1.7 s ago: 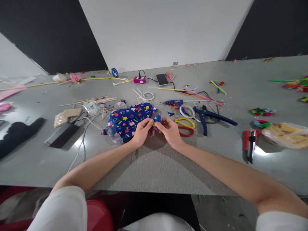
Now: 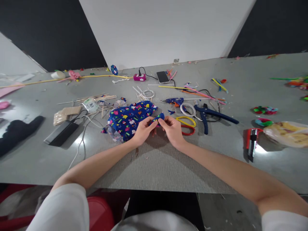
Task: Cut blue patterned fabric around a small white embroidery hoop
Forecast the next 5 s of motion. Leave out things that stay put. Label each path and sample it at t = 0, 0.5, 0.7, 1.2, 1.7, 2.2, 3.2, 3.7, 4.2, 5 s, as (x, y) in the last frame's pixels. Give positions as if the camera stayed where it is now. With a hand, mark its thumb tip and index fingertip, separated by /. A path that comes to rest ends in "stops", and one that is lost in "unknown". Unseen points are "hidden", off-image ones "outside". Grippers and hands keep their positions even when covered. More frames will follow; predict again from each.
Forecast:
left hand: (158, 122)/(157, 124) (157, 120)/(155, 124) (157, 120)/(155, 123) (156, 120)/(155, 122) (157, 120)/(155, 123) (161, 124)/(159, 124) (158, 121)/(161, 124) (157, 120)/(158, 130) stops
right hand: (158, 119)/(161, 125) (157, 120)/(161, 125) (157, 120)/(160, 127) (157, 120)/(159, 126) (163, 117)/(163, 126) (161, 118)/(161, 121) (160, 118)/(156, 119) (160, 119)/(156, 115) (159, 123)/(153, 116) (157, 125)/(149, 118)

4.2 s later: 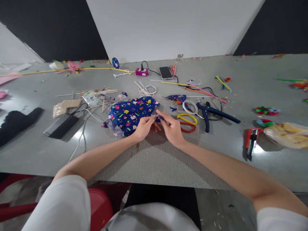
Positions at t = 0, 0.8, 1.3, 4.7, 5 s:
left hand: (158, 116)/(159, 126) (157, 115)/(158, 126) (155, 114)/(158, 127) (158, 121)/(157, 121) (157, 122)/(158, 114)

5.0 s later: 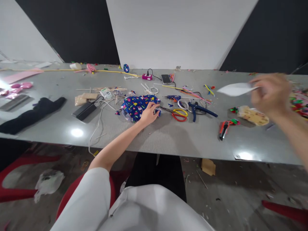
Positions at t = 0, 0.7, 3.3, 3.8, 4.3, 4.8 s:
small piece of blue patterned fabric: (158, 112) (152, 119) stops
white paper tissue: (237, 89) (164, 179) hidden hidden (200, 217) (170, 182)
left hand: (160, 111)/(161, 106) (163, 165)/(163, 161) unknown
right hand: (256, 88)/(254, 95) (168, 176)/(166, 167) unknown

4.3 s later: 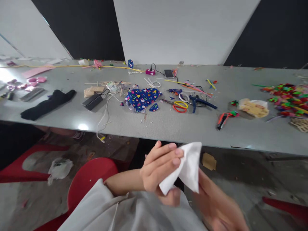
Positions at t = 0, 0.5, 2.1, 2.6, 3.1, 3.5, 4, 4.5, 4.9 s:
small piece of blue patterned fabric: (154, 108) (154, 108) (154, 108) (154, 108) (156, 106) (162, 96) (161, 99) (161, 101) (162, 102)
white paper tissue: (187, 166) (166, 149) hidden (197, 162) hidden hidden hidden hidden hidden
left hand: (179, 185)/(181, 162) (166, 151)/(169, 149) (142, 145)/(145, 143) (143, 138)/(148, 138) (155, 108)/(152, 108) (164, 99)/(161, 97) (164, 99)/(161, 100) (161, 99)/(164, 98) (163, 101)/(163, 98)
right hand: (201, 216)/(186, 171) (171, 163)/(175, 144) unknown

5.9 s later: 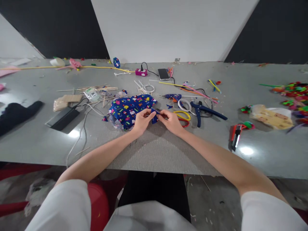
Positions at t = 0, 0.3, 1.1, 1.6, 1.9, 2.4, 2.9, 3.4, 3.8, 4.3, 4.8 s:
small piece of blue patterned fabric: (155, 116) (154, 117) (155, 118) (154, 115) (155, 113) (158, 109) (157, 109) (156, 117) stops
right hand: (156, 116)/(159, 119) (156, 116)/(159, 121) (157, 115)/(159, 120) (154, 120)/(158, 124) (156, 118)/(158, 121) (159, 113)/(161, 117) (162, 110)/(162, 116) (158, 115)/(159, 117) (157, 116)/(158, 116) (160, 114)/(158, 114) (161, 115)/(157, 115)

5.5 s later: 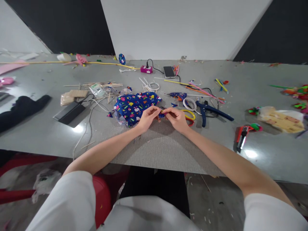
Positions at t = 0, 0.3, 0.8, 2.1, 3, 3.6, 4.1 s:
right hand: (165, 113)/(162, 115) (166, 113)/(162, 114) (166, 109)/(165, 108) (164, 112)/(165, 109) (160, 116)/(161, 117) (162, 113)/(163, 114) (162, 114)/(163, 117)

